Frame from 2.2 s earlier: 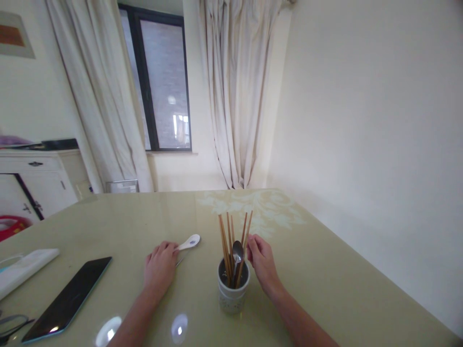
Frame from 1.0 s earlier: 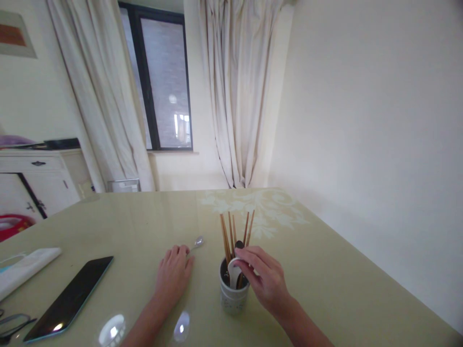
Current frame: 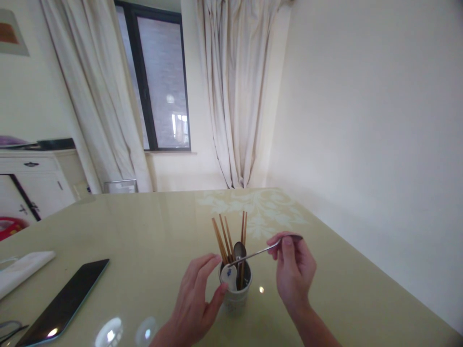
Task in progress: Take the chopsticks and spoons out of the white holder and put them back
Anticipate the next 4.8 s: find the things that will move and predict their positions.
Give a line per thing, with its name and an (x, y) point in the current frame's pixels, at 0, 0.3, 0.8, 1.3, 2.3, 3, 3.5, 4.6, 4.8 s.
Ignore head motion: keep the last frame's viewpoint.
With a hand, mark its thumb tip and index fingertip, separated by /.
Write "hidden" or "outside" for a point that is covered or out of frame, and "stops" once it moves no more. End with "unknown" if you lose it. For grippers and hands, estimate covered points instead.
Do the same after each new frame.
white utensil holder: (235, 287) (235, 287) (235, 287) (235, 287) (235, 287) (233, 283) (249, 253) (277, 239) (277, 239)
bundle of wooden chopsticks: (229, 244) (229, 244) (229, 244) (229, 244) (232, 242) (232, 240) (246, 219) (280, 208) (280, 208)
white ceramic spoon: (229, 277) (229, 277) (229, 277) (229, 277) (228, 276) (227, 274) (243, 242) (274, 226) (274, 226)
large metal spoon: (239, 258) (239, 258) (239, 258) (239, 258) (238, 258) (238, 259) (252, 230) (283, 219) (283, 219)
small metal spoon: (263, 250) (264, 251) (248, 254) (248, 253) (244, 251) (243, 251) (257, 225) (290, 218) (290, 218)
left hand: (221, 283)/(220, 260) (227, 285)/(229, 262) (224, 283)/(227, 261) (223, 283)/(226, 261) (225, 280)/(223, 250) (235, 306)/(228, 258) (238, 281)/(229, 249) (223, 259)/(228, 260) (230, 271)/(233, 257)
right hand: (283, 238)/(275, 240) (274, 235)/(268, 234) (252, 244)/(250, 249) (251, 243)/(249, 242) (249, 239)/(243, 249) (261, 248)/(245, 256) (242, 258)/(247, 238) (263, 237)/(262, 239) (231, 261)/(224, 265)

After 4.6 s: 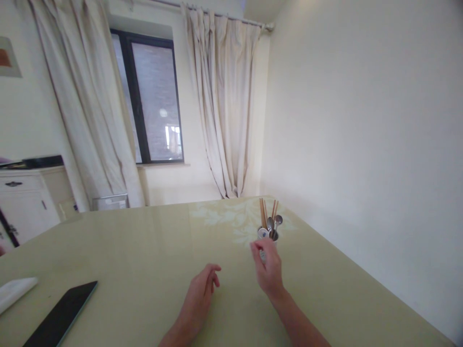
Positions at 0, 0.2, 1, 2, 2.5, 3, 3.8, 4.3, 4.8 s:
white utensil holder: (266, 247) (266, 247) (266, 247) (213, 272) (205, 286) stops
bundle of wooden chopsticks: (267, 216) (267, 216) (267, 216) (209, 239) (209, 244) (209, 245) (206, 249) (196, 238) (157, 225)
white ceramic spoon: (263, 234) (263, 234) (263, 234) (208, 265) (202, 271) stops
large metal spoon: (271, 227) (271, 227) (271, 227) (214, 250) (210, 259) (210, 259) (210, 259) (214, 262) (214, 258)
small metal spoon: (277, 225) (277, 225) (277, 225) (220, 242) (216, 251) stops
left hand: (216, 271)/(221, 272) (223, 283)/(226, 268) (209, 264)/(210, 267) (222, 283)/(215, 250) (201, 297)/(207, 248) (214, 236)/(219, 235) (215, 239)/(220, 238) (198, 221)/(200, 222) (161, 210)/(159, 209)
right hand: (253, 246)/(252, 248) (223, 272)/(216, 277) (280, 230)/(288, 230) (208, 283)/(222, 249) (227, 259)/(226, 245) (216, 222)/(214, 226) (208, 239)/(212, 245) (213, 254)/(215, 252) (211, 255)/(217, 251)

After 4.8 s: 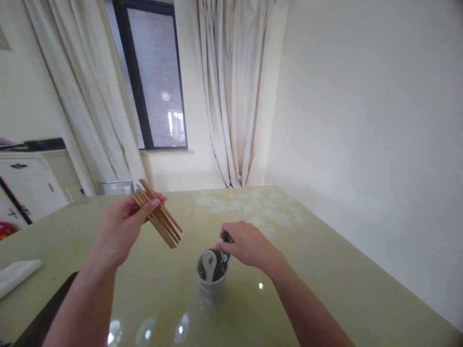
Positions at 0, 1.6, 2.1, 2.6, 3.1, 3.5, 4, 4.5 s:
bundle of wooden chopsticks: (158, 215) (179, 269) stops
white ceramic spoon: (209, 265) (209, 265) (209, 265) (209, 265) (207, 259) (173, 250) (173, 257) (176, 257)
large metal spoon: (224, 256) (225, 255) (224, 254) (225, 254) (223, 256) (223, 256) (216, 248) (196, 230)
left hand: (163, 198)/(161, 197) (190, 238)/(185, 230) (187, 249)/(185, 234) (205, 231)/(205, 234) (211, 238)/(209, 242) (182, 228)/(181, 231) (180, 238)/(180, 238) (210, 217)/(211, 219)
right hand: (217, 246)/(223, 242) (215, 245)/(223, 236) (216, 245)/(224, 237) (219, 245)/(223, 234) (221, 246)/(223, 236) (224, 247)/(221, 236) (224, 225)/(227, 225) (217, 216)/(223, 211)

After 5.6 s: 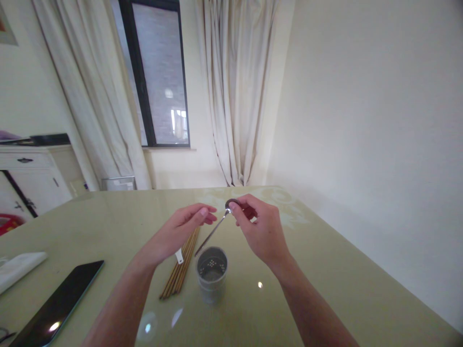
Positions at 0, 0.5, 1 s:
small metal spoon: (213, 230) (173, 225) (165, 244)
left hand: (209, 209)/(215, 212) (174, 225)/(173, 231) (163, 242)/(164, 243)
right hand: (232, 204)/(231, 210) (226, 208)/(227, 204) (224, 212)/(224, 211)

